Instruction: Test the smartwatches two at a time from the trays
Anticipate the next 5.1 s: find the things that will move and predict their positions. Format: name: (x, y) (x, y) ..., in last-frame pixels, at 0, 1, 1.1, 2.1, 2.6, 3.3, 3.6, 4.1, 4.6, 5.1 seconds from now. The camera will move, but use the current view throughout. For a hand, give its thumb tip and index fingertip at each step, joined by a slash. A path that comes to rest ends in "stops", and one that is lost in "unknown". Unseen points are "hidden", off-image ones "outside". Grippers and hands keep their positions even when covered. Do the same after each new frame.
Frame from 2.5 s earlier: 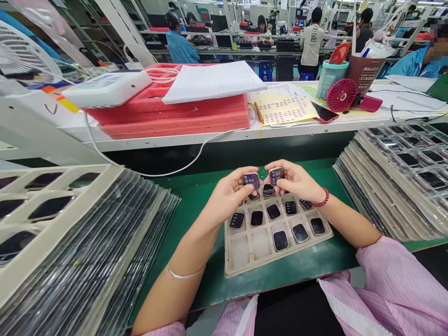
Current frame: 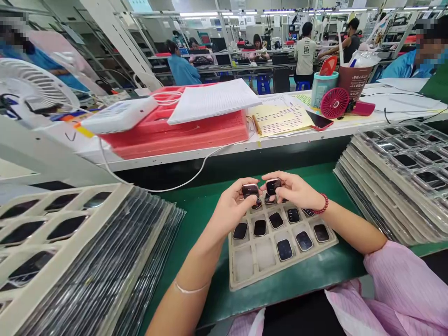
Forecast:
right hand: (274, 196)/(261, 181) (276, 196)/(262, 181) (277, 196)/(262, 181) (276, 195)/(264, 184) (276, 194)/(263, 185) (271, 197)/(269, 189) (273, 198)/(268, 186) (275, 198)/(270, 193) (276, 193)/(265, 186) (277, 199)/(267, 189)

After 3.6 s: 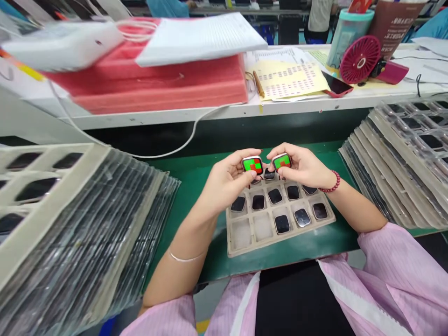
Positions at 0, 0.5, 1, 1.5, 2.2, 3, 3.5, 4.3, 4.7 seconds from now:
square smartwatch: (281, 162) (282, 164) (280, 163) (282, 163) (279, 163) (278, 162) (278, 154) stops
left hand: (264, 172)/(261, 152) (261, 166)/(260, 162) (263, 171)/(260, 161) (263, 171)/(260, 159) (261, 172)/(258, 152) (258, 171)/(257, 154) (260, 173)/(253, 143) (259, 167)/(254, 141) (259, 168)/(258, 147)
right hand: (275, 172)/(269, 159) (277, 173)/(271, 167) (278, 168)/(266, 159) (278, 174)/(267, 162) (278, 174)/(266, 160) (282, 171)/(265, 157) (277, 172)/(267, 141) (275, 164)/(269, 146) (276, 165)/(269, 152)

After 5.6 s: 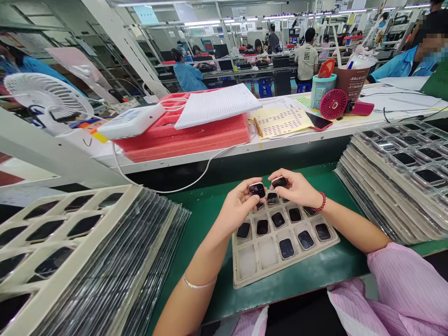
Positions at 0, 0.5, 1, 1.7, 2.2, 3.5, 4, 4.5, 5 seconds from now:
square smartwatch: (257, 189) (256, 191) (257, 191) (257, 190) (246, 319) (251, 193) stops
square smartwatch: (279, 183) (277, 184) (278, 183) (280, 182) (271, 189) (272, 186) (274, 182) (276, 177) (274, 181)
left hand: (263, 196)/(263, 181) (264, 194)/(262, 183) (265, 197)/(264, 184) (266, 201)/(262, 178) outside/(282, 283) (259, 189)/(259, 183) unknown
right hand: (276, 191)/(269, 181) (277, 191)/(267, 181) (276, 192)/(269, 183) (279, 192)/(270, 181) (275, 181)/(263, 179) (268, 188)/(263, 181) unknown

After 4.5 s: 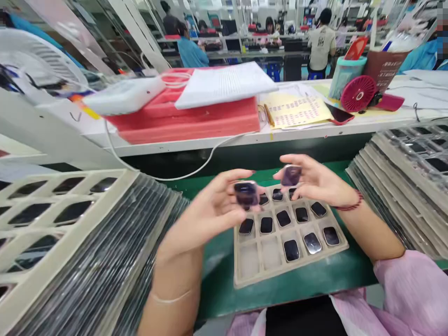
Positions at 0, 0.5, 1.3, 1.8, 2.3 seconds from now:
square smartwatch: (291, 175) (285, 178) (286, 177) (283, 183) (281, 181)
right hand: (299, 196)/(285, 167) (284, 186)/(272, 171) (292, 180)/(276, 166) (289, 186)/(274, 174) (286, 183)/(274, 173)

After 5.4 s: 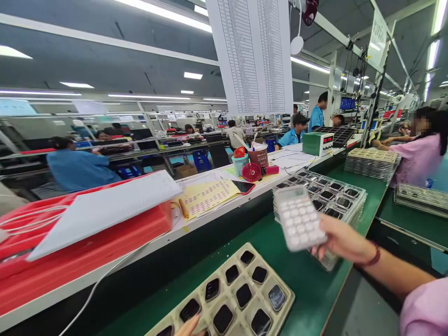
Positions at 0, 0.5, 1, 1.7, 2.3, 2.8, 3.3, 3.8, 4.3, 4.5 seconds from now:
square smartwatch: outside outside outside outside (175, 275) (173, 286) (180, 281) (177, 290) (176, 291) (175, 293)
square smartwatch: (223, 318) (223, 318) (223, 318) (223, 318) (205, 251) (202, 259) (202, 264) (212, 263) (208, 266) (208, 268)
white calculator: (300, 217) (288, 157) (285, 167) stops
right hand: (313, 226)/(300, 222) (292, 154)/(293, 158) (298, 192)/(290, 182) (231, 305)/(232, 302) (207, 248)/(199, 245) (210, 256)/(195, 248) (206, 261)/(193, 257) (206, 258)/(202, 261) (205, 274)/(197, 268) (203, 277)/(197, 270)

